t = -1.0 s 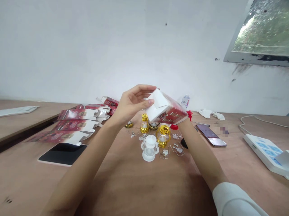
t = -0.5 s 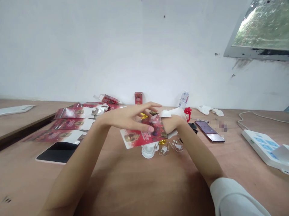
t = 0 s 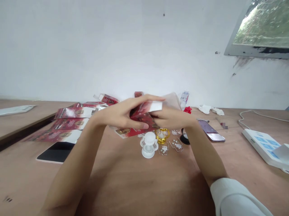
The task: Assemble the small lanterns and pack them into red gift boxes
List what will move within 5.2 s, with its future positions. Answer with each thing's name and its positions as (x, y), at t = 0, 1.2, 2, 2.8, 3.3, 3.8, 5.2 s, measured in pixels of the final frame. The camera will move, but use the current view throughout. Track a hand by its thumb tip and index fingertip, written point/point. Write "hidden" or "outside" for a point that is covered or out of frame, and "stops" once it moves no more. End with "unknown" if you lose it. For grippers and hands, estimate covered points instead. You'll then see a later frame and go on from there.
red gift box: (138, 120) (127, 119) (138, 123) (141, 119) (142, 121) (139, 120) (146, 145)
white lantern: (149, 145) (148, 107) (151, 103) (148, 97) (151, 98) (151, 99) (145, 130)
left hand: (147, 128)/(162, 102) (138, 116)/(136, 97) (147, 122)/(142, 102) (150, 117)/(142, 98) (151, 116)/(142, 97) (149, 117)/(143, 98) (150, 141)/(141, 118)
right hand: (145, 117)/(138, 121) (157, 94)/(151, 91) (154, 88)/(155, 91) (142, 100)/(145, 89) (148, 106)/(146, 88) (147, 106)/(146, 93) (146, 133)/(144, 132)

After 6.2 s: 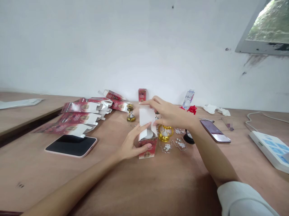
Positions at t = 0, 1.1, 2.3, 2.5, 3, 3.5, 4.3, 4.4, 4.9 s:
red gift box: (148, 143) (147, 143) (154, 134) (153, 83) (153, 96) (149, 97) stops
gold lantern: (165, 133) (165, 133) (165, 133) (165, 133) (165, 133) (165, 133) (160, 116) (150, 135) (141, 133)
left hand: (151, 144)/(151, 123) (151, 146)/(148, 129) (154, 156)/(151, 129) (156, 157)/(155, 135) (154, 159)/(158, 145) (154, 160)/(158, 145) (154, 152)/(151, 132) (152, 150)/(152, 132) (148, 139)/(143, 131)
right hand: (155, 121)/(141, 106) (147, 135)/(139, 125) (148, 136)/(139, 115) (157, 83)/(154, 63) (149, 94)/(150, 91) (148, 91)/(150, 86) (168, 121)/(169, 119) (161, 135)/(163, 132) (168, 156)/(162, 146)

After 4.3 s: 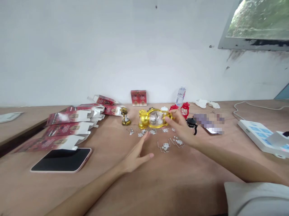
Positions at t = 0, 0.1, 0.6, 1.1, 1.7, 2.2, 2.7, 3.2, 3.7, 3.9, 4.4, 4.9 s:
gold lantern: (155, 119) (147, 139) (136, 138) (139, 136) (137, 135) (142, 140) (145, 143) (143, 140) (141, 138) (141, 139) (143, 140) (144, 141)
bent wire handle: (163, 149) (163, 149) (162, 146) (146, 154) stops
left hand: (153, 155)/(148, 134) (151, 153)/(149, 134) (146, 143)/(140, 134) (146, 142)/(142, 134) (144, 140)/(139, 130) (144, 144)/(143, 133) (147, 146)/(146, 136) (146, 144)/(144, 134) (143, 142)/(141, 134) (144, 143)/(142, 133) (145, 143)/(143, 134) (146, 145)/(145, 134)
right hand: (163, 121)/(165, 119) (158, 136)/(160, 133) (167, 156)/(160, 146) (154, 155)/(150, 156) (156, 147)/(152, 145) (148, 157)/(148, 158) (152, 144)/(151, 145) (153, 143)/(153, 145) (150, 152)/(150, 155) (149, 152)/(150, 155) (150, 155)/(148, 156) (153, 154)/(151, 155)

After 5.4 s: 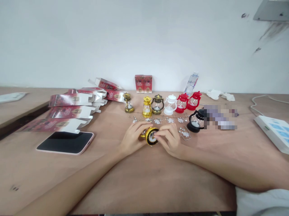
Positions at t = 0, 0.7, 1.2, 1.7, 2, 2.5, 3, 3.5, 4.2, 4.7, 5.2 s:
gold lantern: (150, 136) (143, 125) (144, 125) (145, 127) (150, 133) (151, 134) (151, 135) (148, 128) (147, 128) (152, 135) (152, 136)
white battery cover: (160, 132) (160, 132) (160, 132) (160, 132) (160, 132) (160, 132) (160, 132) (160, 132) (159, 125) (154, 137) (155, 137)
left hand: (151, 137)/(153, 127) (147, 130)/(144, 120) (147, 131)/(144, 121) (148, 132)/(146, 122) (150, 136)/(150, 125) (151, 136)/(152, 126) (151, 136)/(152, 126) (149, 133)/(148, 123) (149, 132)/(148, 122) (151, 137)/(152, 126) (151, 136)/(153, 126)
right hand: (158, 135)/(155, 136) (158, 141)/(155, 142) (154, 141)/(152, 143) (155, 143)/(155, 145) (160, 141)/(156, 145) (159, 134)/(157, 138) (154, 134)/(156, 127) (162, 128)/(161, 123) (165, 126)/(161, 128) (158, 141)/(155, 144) (158, 140)/(156, 144)

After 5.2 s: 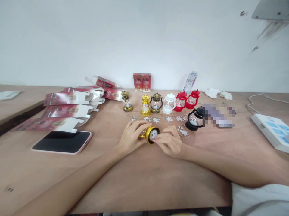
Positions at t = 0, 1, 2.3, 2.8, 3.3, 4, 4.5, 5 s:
gold lantern: (150, 134) (151, 135) (141, 123) (143, 125) (144, 126) (150, 133) stops
white battery cover: (154, 136) (154, 136) (143, 122) (145, 125) (146, 126) (154, 135) hidden hidden
left hand: (150, 135)/(151, 125) (152, 138)/(151, 126) (143, 126)/(140, 119) (146, 129)/(142, 121) (146, 129)/(143, 121) (146, 133)/(149, 125) (148, 134)/(150, 126) (149, 135)/(151, 126)
right hand: (157, 139)/(155, 143) (151, 150)/(153, 137) (161, 142)/(153, 140) (160, 138)/(153, 138) (155, 138)/(153, 139) (163, 135)/(159, 138) (164, 138)/(158, 141) (164, 140)/(158, 143)

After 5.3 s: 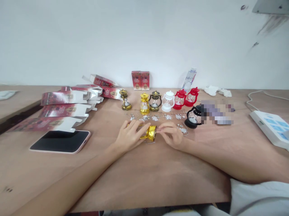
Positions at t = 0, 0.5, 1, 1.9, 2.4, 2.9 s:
gold lantern: (149, 133) (148, 133) (147, 127) (135, 117) stops
bent wire handle: (149, 143) (149, 143) (149, 143) (146, 139) (148, 138) (155, 130)
left hand: (146, 132)/(149, 124) (145, 132)/(149, 125) (144, 129)/(144, 120) (135, 116)/(132, 114) (134, 115)/(132, 112) (134, 115)/(135, 113)
right hand: (160, 132)/(159, 133) (157, 131)/(155, 129) (156, 133)/(157, 126) (149, 146)/(151, 147) (153, 143)/(153, 146) (154, 133)/(159, 128)

